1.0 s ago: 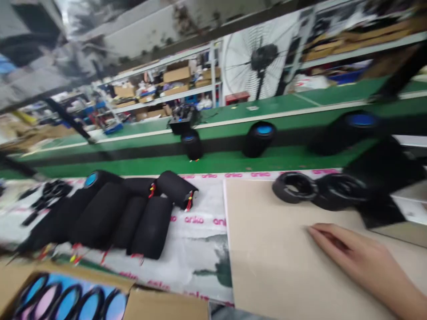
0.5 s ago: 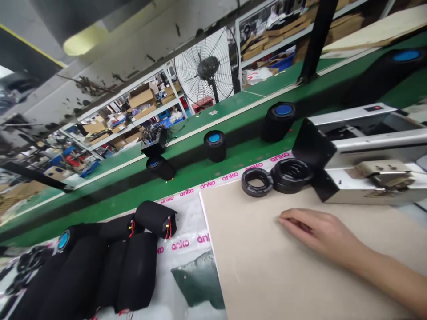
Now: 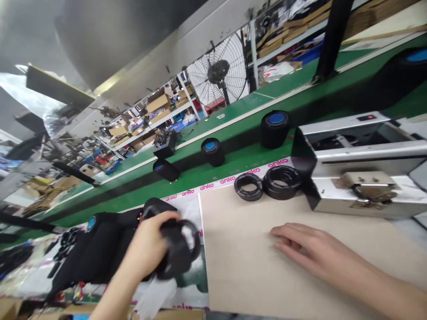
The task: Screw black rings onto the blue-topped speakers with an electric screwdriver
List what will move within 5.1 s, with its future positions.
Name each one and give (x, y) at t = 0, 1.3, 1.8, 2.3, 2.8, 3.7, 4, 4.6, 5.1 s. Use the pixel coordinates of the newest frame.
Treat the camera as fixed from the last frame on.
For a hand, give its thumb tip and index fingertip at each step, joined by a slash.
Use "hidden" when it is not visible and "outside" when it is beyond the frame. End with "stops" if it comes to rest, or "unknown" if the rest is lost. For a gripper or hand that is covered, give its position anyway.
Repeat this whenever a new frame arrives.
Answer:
stack of black rings: (175, 249) hidden (205, 214) (199, 204) (200, 205) (206, 197) stops
stack of black rings: (187, 242) (223, 215) (226, 213) (226, 209) (225, 205) (230, 200) stops
blue-topped black speaker: (165, 170) (165, 170) (165, 170) (165, 170) (165, 170) (165, 170) (152, 175) (83, 206) (121, 227)
right hand: (279, 239)/(270, 239) (231, 230)/(234, 221) (232, 231)/(234, 220) unknown

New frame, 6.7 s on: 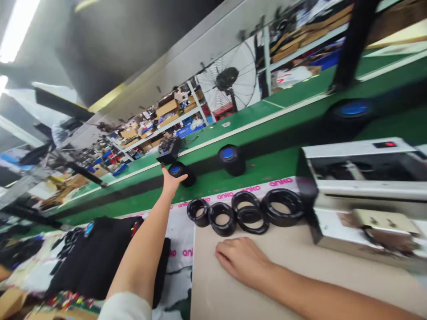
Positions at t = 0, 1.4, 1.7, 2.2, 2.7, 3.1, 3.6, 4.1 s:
blue-topped black speaker: (232, 159) (232, 159) (226, 163) hidden outside (218, 317) (225, 315) (256, 289)
black plastic ring: hidden hidden hidden hidden hidden hidden (307, 275) (319, 276)
left hand: (182, 169)/(168, 160) (178, 204)/(168, 191) (225, 157)/(208, 145) (171, 205)/(123, 178) (242, 302)/(186, 255) outside/(209, 255) outside/(224, 261) outside/(244, 244)
right hand: (219, 253)/(222, 257) (215, 256)/(220, 252) (216, 252)/(219, 250) (216, 251)/(220, 247) (255, 233)/(236, 214) (261, 236)/(237, 219) outside/(331, 264) (318, 294)/(308, 244)

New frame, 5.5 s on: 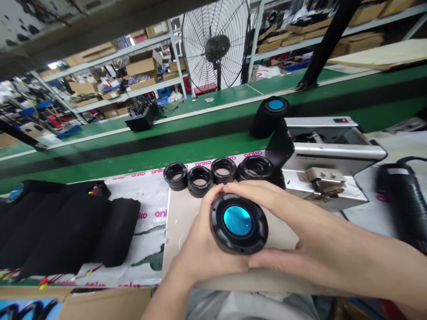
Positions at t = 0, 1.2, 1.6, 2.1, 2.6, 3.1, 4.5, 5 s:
blue-topped black speaker: (239, 224) (238, 225) (237, 223) (239, 223) (287, 220) (352, 215) (329, 215) (344, 215)
black plastic ring: (239, 223) (239, 224) (238, 223) (238, 222) (283, 219) (344, 216) (325, 216) (338, 216)
black corded electric screwdriver: (407, 204) (407, 204) (407, 204) (407, 204) (422, 203) hidden hidden hidden
left hand: (257, 266)/(221, 184) (267, 278)/(225, 192) (265, 262)/(227, 192) (274, 264)/(222, 185) unknown
right hand: (247, 257)/(227, 189) (242, 253)/(219, 196) (253, 240)/(221, 190) (261, 245)/(232, 179) (408, 186)/(417, 182) unknown

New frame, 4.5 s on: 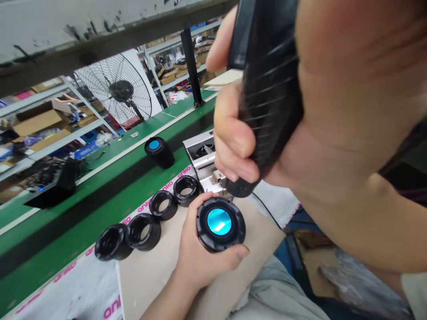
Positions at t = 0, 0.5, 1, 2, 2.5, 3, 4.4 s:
left hand: (246, 247)/(213, 195) (253, 248)/(221, 198) (248, 248)/(213, 195) (260, 279)/(213, 196) (263, 278)/(228, 211) (251, 256)/(212, 199) (254, 267)/(212, 193)

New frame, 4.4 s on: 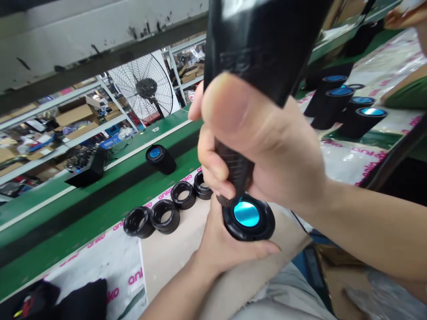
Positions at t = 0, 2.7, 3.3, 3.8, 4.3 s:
blue-topped black speaker: (248, 217) (163, 267) (199, 266) (206, 252) (213, 247)
black plastic ring: hidden (172, 210) (191, 209) hidden hidden
black corded electric screwdriver: hidden (218, 189) (216, 187) (210, 193) (224, 216)
left hand: (287, 252)/(240, 183) (187, 272)/(148, 221) (224, 317)/(182, 220) (232, 290)/(202, 222) (244, 291)/(213, 214)

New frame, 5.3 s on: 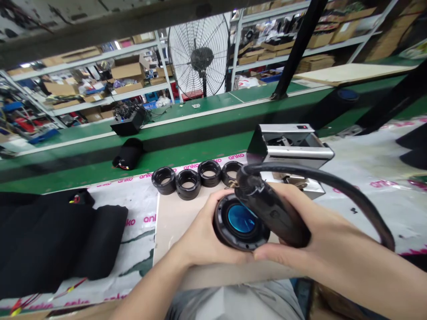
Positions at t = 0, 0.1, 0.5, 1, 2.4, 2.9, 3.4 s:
blue-topped black speaker: (242, 222) (242, 223) (237, 224) (241, 221) (278, 206) stops
black plastic ring: (242, 221) (242, 222) (241, 220) (276, 213) (364, 182) (373, 185) (387, 183)
black corded electric screwdriver: (274, 209) (271, 208) (264, 227) hidden hidden hidden hidden
left hand: (256, 267)/(237, 190) (257, 268)/(236, 189) (256, 265)/(241, 198) (268, 261)/(234, 188) (303, 238)/(276, 180) (305, 239)/(277, 181) (300, 233)/(274, 179)
right hand: (260, 234)/(247, 189) (259, 234)/(245, 187) (254, 238)/(240, 198) unknown

